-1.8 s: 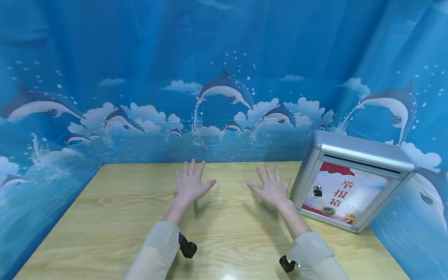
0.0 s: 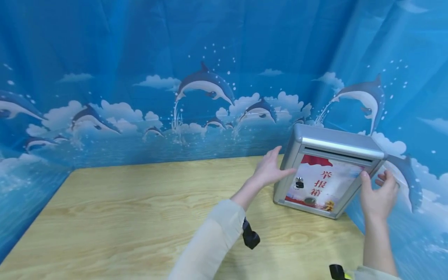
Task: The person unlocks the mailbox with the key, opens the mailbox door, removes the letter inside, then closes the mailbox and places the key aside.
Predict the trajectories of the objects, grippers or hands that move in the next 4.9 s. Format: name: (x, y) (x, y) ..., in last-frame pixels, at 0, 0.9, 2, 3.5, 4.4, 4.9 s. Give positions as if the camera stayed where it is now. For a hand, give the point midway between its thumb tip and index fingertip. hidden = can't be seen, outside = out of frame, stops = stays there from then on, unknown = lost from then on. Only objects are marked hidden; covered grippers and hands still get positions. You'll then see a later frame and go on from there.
silver metal mailbox: (327, 172) (327, 171) (314, 168) (258, 156) (225, 156) (216, 158)
left hand: (288, 157) (293, 164) (281, 159) (225, 153) (192, 157) (183, 160)
right hand: (377, 171) (350, 186) (337, 183) (279, 166) (247, 163) (237, 162)

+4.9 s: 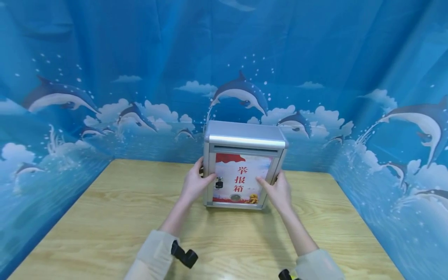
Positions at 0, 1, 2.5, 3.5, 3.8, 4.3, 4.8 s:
left hand: (211, 164) (207, 165) (219, 142) stops
right hand: (264, 173) (259, 172) (236, 192) (213, 186) stops

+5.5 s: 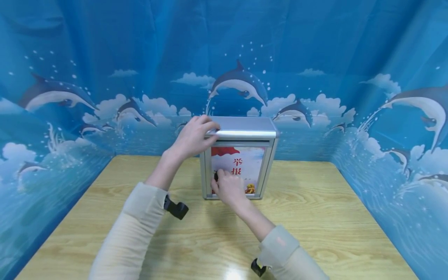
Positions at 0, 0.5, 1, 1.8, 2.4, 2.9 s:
black-headed keys: (216, 176) (217, 175) (219, 176) (223, 186) (240, 206) (259, 216)
right hand: (216, 180) (215, 179) (213, 178) (218, 192) (240, 211) (260, 218)

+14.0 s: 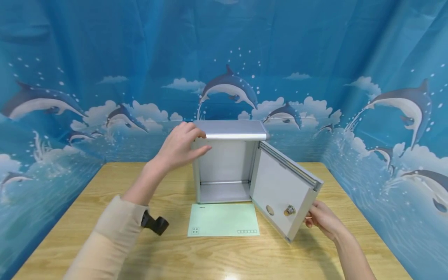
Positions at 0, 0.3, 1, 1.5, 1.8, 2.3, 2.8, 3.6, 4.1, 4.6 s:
black-headed keys: hidden hidden hidden hidden (267, 219) (255, 217) (241, 213) (229, 208) (221, 199) (213, 191)

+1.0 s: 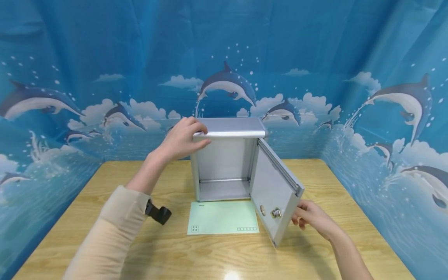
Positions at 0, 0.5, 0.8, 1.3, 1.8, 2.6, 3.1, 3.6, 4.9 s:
black-headed keys: hidden hidden (266, 217) (254, 215) (240, 211) (227, 206) (219, 198) (212, 189) (208, 177)
right hand: (288, 212) (274, 217) (267, 217) (255, 218) (242, 216) (228, 210) (220, 204) (211, 195) (205, 183)

